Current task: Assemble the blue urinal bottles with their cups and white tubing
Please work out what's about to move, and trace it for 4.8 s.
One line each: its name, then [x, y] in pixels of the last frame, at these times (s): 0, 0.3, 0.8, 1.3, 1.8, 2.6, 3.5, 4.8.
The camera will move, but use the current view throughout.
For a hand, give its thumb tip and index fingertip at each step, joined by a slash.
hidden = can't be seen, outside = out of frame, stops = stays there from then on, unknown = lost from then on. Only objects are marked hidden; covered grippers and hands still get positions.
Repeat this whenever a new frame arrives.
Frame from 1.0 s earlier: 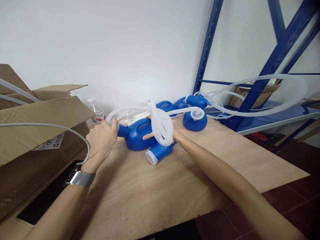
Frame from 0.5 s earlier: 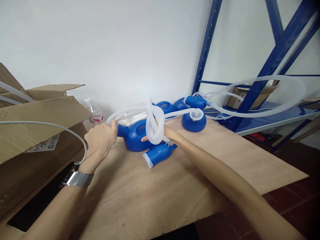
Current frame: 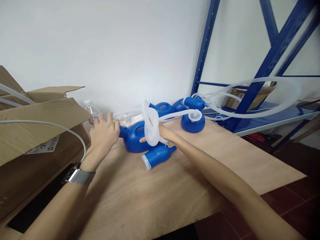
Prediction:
blue cup with spout and white rim: [158, 156] [158, 156] [158, 156] [158, 156] [158, 156] [129, 171] [126, 153] [124, 154]
coiled white tubing with cap: [151, 124] [154, 124] [147, 133] [142, 135] [140, 135] [152, 132] [155, 116] [163, 115]
left hand: [117, 120]/[113, 118] [126, 125]/[126, 125] [125, 126]/[124, 127] [125, 126]/[124, 128] [125, 125]/[124, 123] [126, 181]/[129, 155] [122, 151]/[119, 136] [115, 150]/[112, 151]
right hand: [139, 141]/[145, 126] [139, 141]/[151, 129] unknown

